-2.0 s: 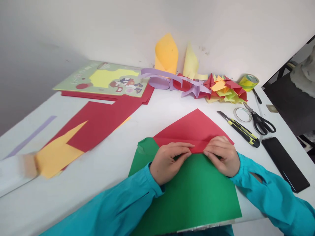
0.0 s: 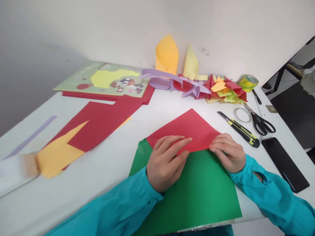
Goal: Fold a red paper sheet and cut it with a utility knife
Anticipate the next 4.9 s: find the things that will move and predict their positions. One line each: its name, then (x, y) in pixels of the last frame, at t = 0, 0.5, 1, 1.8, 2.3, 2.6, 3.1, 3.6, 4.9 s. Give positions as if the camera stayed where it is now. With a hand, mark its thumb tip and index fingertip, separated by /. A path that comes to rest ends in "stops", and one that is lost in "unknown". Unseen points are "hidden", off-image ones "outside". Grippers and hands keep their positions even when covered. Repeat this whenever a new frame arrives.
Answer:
red folded paper sheet: (190, 132) (192, 130) (192, 132) (187, 129) (193, 127) (195, 126) (196, 126) (187, 130) (188, 133)
left hand: (187, 153)/(191, 155) (184, 150)/(188, 153) (191, 158)/(195, 160) (183, 149)/(189, 152) (177, 143)/(181, 145) (173, 140)/(178, 140) (173, 141)/(177, 140) (189, 154)/(193, 157) (192, 160)/(196, 161)
right hand: (212, 149)/(208, 150) (213, 145)/(211, 141) (203, 158)/(199, 157) (213, 148)/(210, 147) (219, 143)/(216, 143) (220, 142)/(217, 142) (218, 143)/(216, 142) (206, 155)/(203, 154) (203, 158)/(201, 157)

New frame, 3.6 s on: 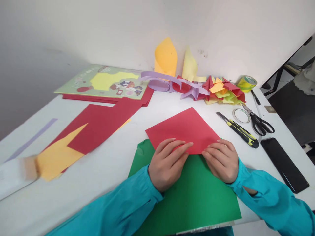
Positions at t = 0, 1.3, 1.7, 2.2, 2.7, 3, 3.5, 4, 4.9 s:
red folded paper sheet: (186, 132) (186, 135) (191, 134) (194, 127) (190, 134) (193, 132) (195, 131) (196, 130) (198, 128)
left hand: (187, 155)/(191, 158) (190, 162)/(195, 162) (183, 156)/(190, 157) (172, 146)/(177, 146) (190, 159)/(194, 160) (185, 153)/(189, 156) (179, 148)/(182, 152) (174, 145)/(178, 149) (170, 141)/(174, 143)
right hand: (205, 156)/(202, 156) (202, 160)/(199, 158) (210, 154)/(205, 154) (217, 142)/(213, 142) (202, 158)/(200, 158) (209, 154)/(204, 153) (214, 150)/(209, 148) (217, 147)/(212, 145) (219, 144)/(215, 142)

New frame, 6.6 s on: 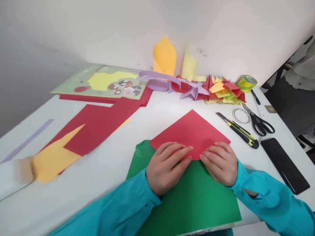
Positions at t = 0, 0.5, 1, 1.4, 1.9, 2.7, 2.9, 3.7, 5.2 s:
red folded paper sheet: (191, 135) (188, 136) (181, 132) (186, 136) (193, 134) (195, 132) (194, 132) (192, 135) (185, 134)
left hand: (189, 160)/(192, 160) (190, 163)/(193, 165) (181, 154)/(185, 157) (188, 162)/(192, 165) (179, 152)/(183, 156) (167, 143)/(171, 146) (164, 141)/(169, 143) (188, 160)/(192, 162) (183, 160)/(190, 158)
right hand: (204, 160)/(200, 158) (202, 163)/(199, 161) (216, 152)/(211, 149) (203, 161)/(200, 160) (210, 156)/(205, 154) (213, 153)/(207, 151) (215, 151)/(209, 149) (203, 159)/(200, 157) (209, 158)/(207, 150)

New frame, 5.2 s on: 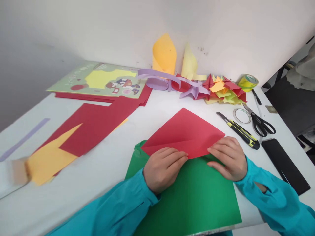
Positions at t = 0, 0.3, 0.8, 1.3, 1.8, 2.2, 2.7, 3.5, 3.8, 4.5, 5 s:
left hand: (183, 161)/(190, 160) (186, 162)/(191, 160) (182, 152)/(184, 150) (177, 153)/(182, 148) (176, 146)/(178, 138) (173, 145)/(174, 134) (192, 169)/(194, 156) (193, 170)/(193, 154) stops
right hand: (209, 159)/(207, 151) (207, 158)/(204, 158) (204, 150)/(204, 154) (205, 145)/(206, 152) (204, 143)/(206, 149) (204, 142)/(206, 147) (204, 142)/(205, 147) (203, 142)/(205, 145) (203, 142)/(205, 146) (204, 142)/(205, 145) (213, 144)/(213, 143)

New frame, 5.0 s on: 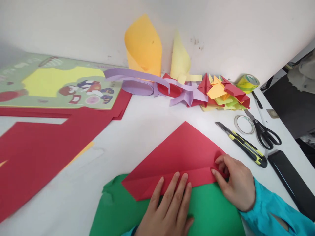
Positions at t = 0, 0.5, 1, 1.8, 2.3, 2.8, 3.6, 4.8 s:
red folded paper sheet: (180, 161) (180, 160) (183, 160) (186, 157) (185, 160) (189, 163) (188, 161) (162, 163)
left hand: (195, 212)/(192, 185) (194, 212)/(193, 185) (203, 230)/(193, 186) outside/(193, 183) (187, 226)/(165, 188) (164, 206)/(140, 219) (185, 202)/(188, 190) (161, 192)/(166, 187)
right hand: (216, 168)/(216, 166) (216, 167)/(217, 169) (199, 192)/(193, 184) (193, 197)/(190, 184) (193, 196)/(190, 182) (194, 195)/(191, 183) (194, 188)/(194, 187) (223, 166)/(221, 167)

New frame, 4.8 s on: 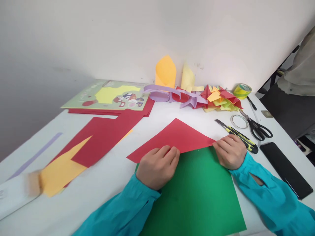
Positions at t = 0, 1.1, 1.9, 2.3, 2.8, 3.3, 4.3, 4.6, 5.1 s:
red folded paper sheet: (175, 139) (193, 143) (197, 136) (190, 144) (185, 148) (173, 141) (184, 148) stops
left hand: (175, 152)/(178, 153) (187, 165)/(190, 161) (171, 152)/(173, 150) (189, 165)/(192, 160) (190, 171)/(194, 167) (180, 157)/(183, 156) (191, 170)/(194, 165) (193, 167)/(195, 162) (193, 167)/(195, 162)
right hand: (217, 145)/(216, 147) (209, 158)/(203, 155) (218, 147)/(211, 144) (207, 160)/(200, 157) (201, 166)/(196, 165) (214, 148)/(211, 147) (200, 165)/(195, 162) stops

